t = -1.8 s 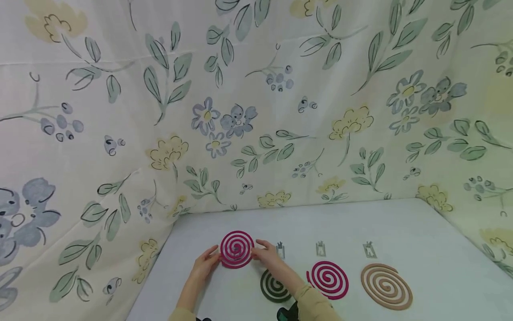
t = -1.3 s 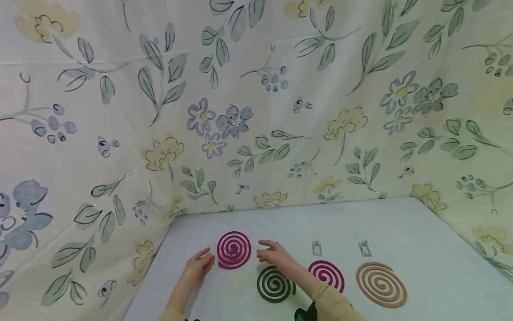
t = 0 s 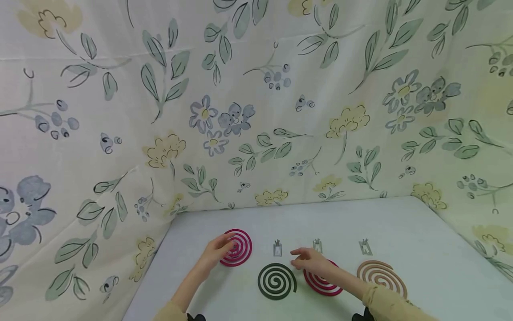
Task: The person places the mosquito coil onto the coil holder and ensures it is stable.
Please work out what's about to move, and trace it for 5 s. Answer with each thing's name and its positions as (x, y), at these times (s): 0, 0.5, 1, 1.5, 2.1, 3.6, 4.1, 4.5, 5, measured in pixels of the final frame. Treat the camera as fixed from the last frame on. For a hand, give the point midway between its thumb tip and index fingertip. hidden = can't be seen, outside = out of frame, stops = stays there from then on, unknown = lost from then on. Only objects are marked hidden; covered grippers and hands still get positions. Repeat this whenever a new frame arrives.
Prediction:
dark green mosquito coil: (277, 282) (277, 282) (277, 282) (277, 282) (277, 281) (284, 275) (283, 277) (281, 273) (281, 263)
left hand: (233, 241) (255, 255) (262, 273) (263, 279) (270, 285) (279, 285) (277, 285) (275, 279) (271, 267)
right hand: (291, 261) (296, 268) (295, 274) (292, 276) (289, 274) (296, 269) (296, 275) (292, 270) (292, 263)

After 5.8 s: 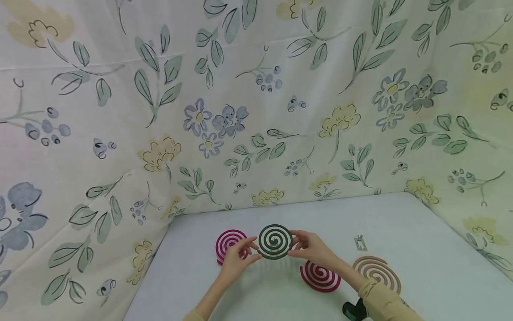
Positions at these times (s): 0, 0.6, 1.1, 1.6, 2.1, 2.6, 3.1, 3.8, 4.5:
dark green mosquito coil: (275, 242) (274, 230) (274, 225) (272, 225) (273, 232) (275, 236) stops
left hand: (259, 249) (255, 239) (257, 235) (258, 233) (261, 241) stops
right hand: (288, 244) (287, 234) (287, 230) (286, 231) (287, 238) (288, 242) stops

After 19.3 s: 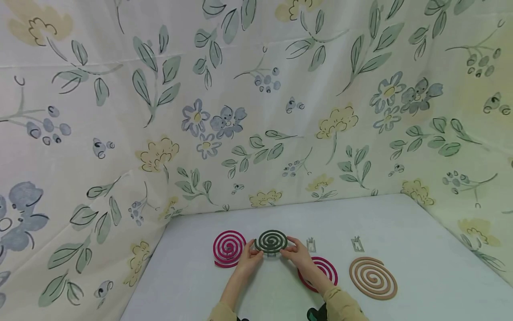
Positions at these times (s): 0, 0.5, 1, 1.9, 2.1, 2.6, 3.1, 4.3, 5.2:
left hand: (258, 248) (258, 248) (257, 248) (257, 248) (257, 248) (257, 249) (256, 250) (285, 261) (302, 268)
right hand: (284, 247) (284, 246) (284, 246) (285, 245) (285, 245) (285, 247) (287, 250) (313, 257) (338, 273)

